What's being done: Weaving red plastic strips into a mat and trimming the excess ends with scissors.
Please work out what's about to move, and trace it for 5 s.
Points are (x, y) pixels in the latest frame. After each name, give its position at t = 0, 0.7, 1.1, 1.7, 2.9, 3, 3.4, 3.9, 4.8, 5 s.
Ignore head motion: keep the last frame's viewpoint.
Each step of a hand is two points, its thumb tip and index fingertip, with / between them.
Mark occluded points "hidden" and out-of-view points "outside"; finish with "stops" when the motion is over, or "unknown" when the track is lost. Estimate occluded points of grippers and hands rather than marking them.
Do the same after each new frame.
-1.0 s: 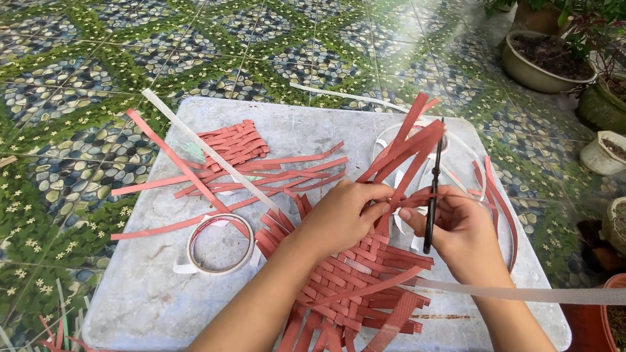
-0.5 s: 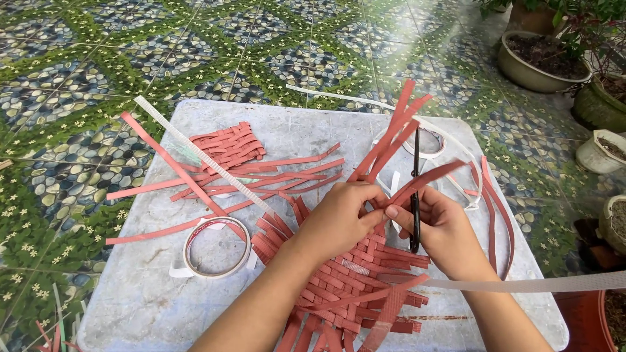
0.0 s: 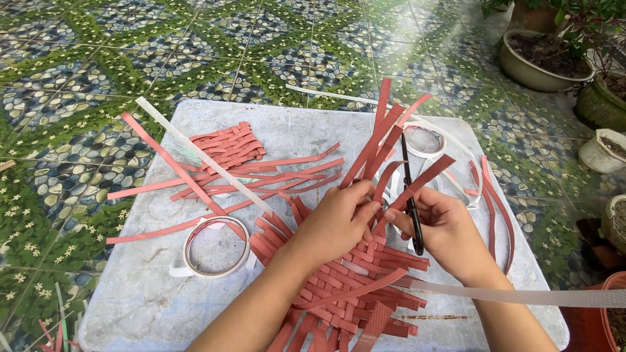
black scissors: (410, 196) (398, 200) (400, 210) (412, 210) (475, 201) (484, 195) (503, 187) (496, 204) (508, 199) (508, 199)
left hand: (375, 208)/(380, 210) (373, 210)/(378, 213) (379, 213)/(380, 211) (396, 202)/(400, 213) (389, 187)/(386, 213) (390, 187)/(389, 213) (397, 194)/(394, 219) (405, 198)/(396, 222) stops
right hand: (381, 216)/(393, 220) (379, 222)/(384, 215) (381, 224)/(387, 221) (388, 230)/(394, 225) (457, 226)/(463, 224) (465, 224)/(477, 220) (478, 208)/(521, 215) (475, 224)/(526, 230) (478, 217)/(534, 230) (479, 218)/(549, 227)

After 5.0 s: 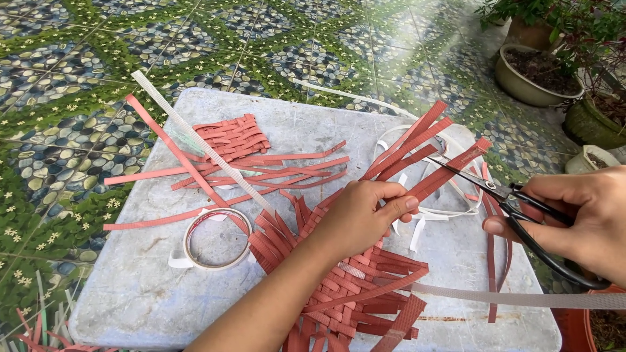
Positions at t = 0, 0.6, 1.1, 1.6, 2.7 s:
black scissors: (516, 206) (511, 212) (509, 210) (503, 205) (525, 185)
left hand: (413, 200)/(405, 222) (432, 187)/(434, 185) (433, 186)/(438, 191) (432, 186)/(437, 192) (425, 214)/(416, 156)
right hand: (487, 224)/(556, 236) (486, 234)/(545, 245) (478, 224)/(551, 238) (473, 221)/(547, 232) (496, 178)/(528, 232)

